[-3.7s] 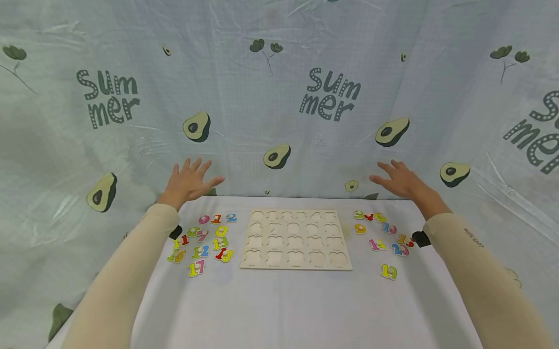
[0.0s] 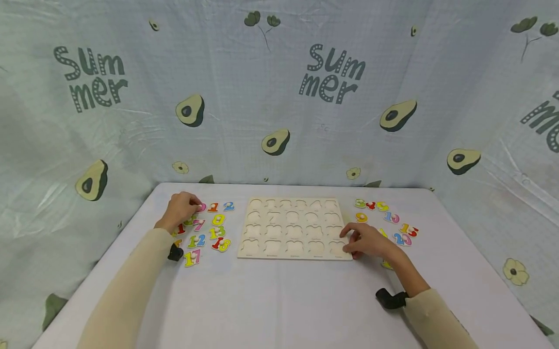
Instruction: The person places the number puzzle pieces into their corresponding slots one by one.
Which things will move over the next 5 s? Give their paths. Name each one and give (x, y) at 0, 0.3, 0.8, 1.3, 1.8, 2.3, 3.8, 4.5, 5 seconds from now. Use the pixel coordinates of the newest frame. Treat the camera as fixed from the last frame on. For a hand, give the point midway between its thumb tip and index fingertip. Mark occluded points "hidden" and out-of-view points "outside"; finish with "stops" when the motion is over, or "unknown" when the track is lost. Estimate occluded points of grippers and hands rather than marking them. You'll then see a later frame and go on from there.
pink number 0 puzzle piece: (201, 207) (200, 205) (208, 198) (222, 195) (239, 195) (253, 197) (258, 203) stops
left hand: (198, 206) (197, 204) (205, 199) (218, 195) (235, 196) (248, 196) (254, 202) (253, 201) (249, 195)

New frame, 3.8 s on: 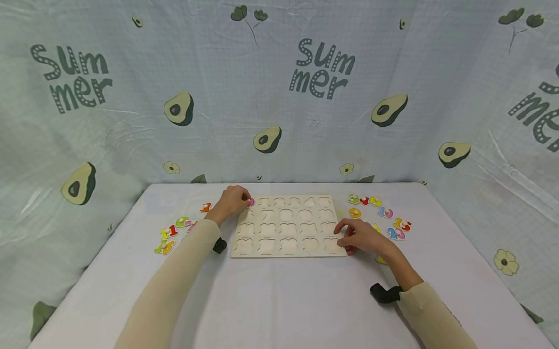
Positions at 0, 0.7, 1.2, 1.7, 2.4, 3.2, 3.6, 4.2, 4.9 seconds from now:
red number 1 puzzle piece: (206, 207) (206, 207) (206, 207) (206, 207) (206, 207) (206, 207) (207, 205) (219, 197) (246, 197)
left hand: (247, 201) (246, 200) (241, 194) (222, 191) (202, 202) (203, 207) (203, 204) (214, 196) (241, 196)

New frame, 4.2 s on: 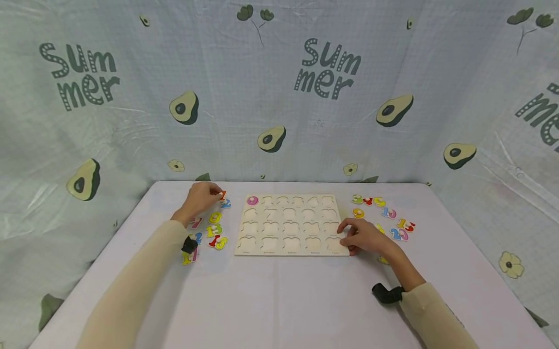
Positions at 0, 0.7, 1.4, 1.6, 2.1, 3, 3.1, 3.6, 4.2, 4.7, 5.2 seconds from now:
red number 1 puzzle piece: (223, 195) (250, 196) (260, 200) (265, 200) stops
left hand: (218, 194) (245, 195) (256, 197) (260, 198) (265, 199) (265, 199) (264, 199) (249, 192) (220, 196) (220, 199) (222, 202)

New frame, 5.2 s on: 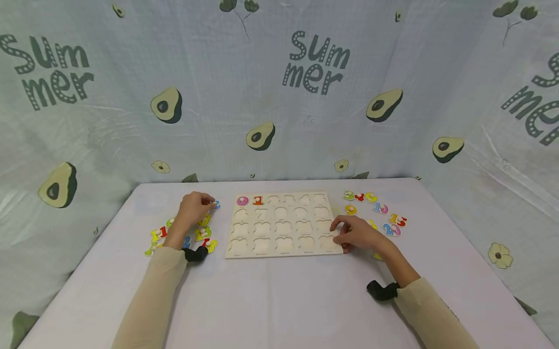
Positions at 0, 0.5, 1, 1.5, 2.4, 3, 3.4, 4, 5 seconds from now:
blue number 2 puzzle piece: (216, 205) (216, 205) (226, 198) (236, 196) (262, 190) (275, 197) (276, 200) stops
left hand: (211, 203) (211, 202) (221, 197) (230, 194) (258, 189) (270, 194) (271, 197) (271, 198) (274, 195)

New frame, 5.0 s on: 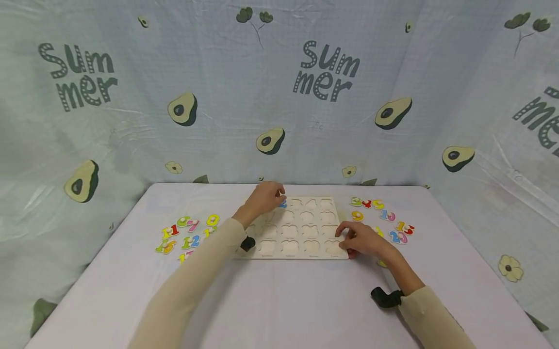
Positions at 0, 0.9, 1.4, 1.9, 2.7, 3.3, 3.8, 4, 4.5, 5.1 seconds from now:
green number 3 puzzle piece: (355, 202) (355, 202) (355, 202) (355, 202) (355, 202) (355, 202) (356, 202) (355, 202) (354, 200) (337, 195)
left hand: (282, 197) (270, 208) (244, 229) (237, 241) stops
right hand: (333, 241) (333, 241) (339, 229) (351, 204) (352, 188) (351, 197) (352, 198) (352, 199) (352, 197) (335, 191)

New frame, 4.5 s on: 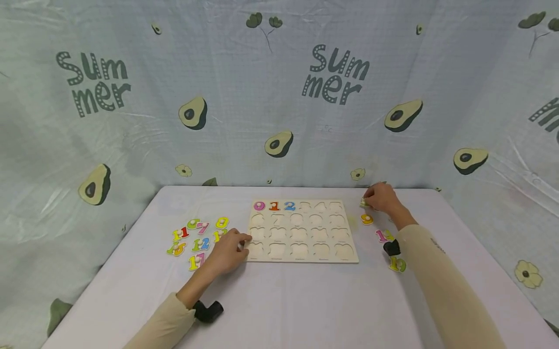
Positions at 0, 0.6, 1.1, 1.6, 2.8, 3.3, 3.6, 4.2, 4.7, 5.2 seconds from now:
green number 3 puzzle piece: (363, 203) (346, 197) (324, 199) (309, 203) (304, 206) stops
right hand: (361, 199) (343, 193) (321, 195) (305, 198) (300, 204) (300, 204) (300, 205) (303, 203) (330, 195) (355, 193)

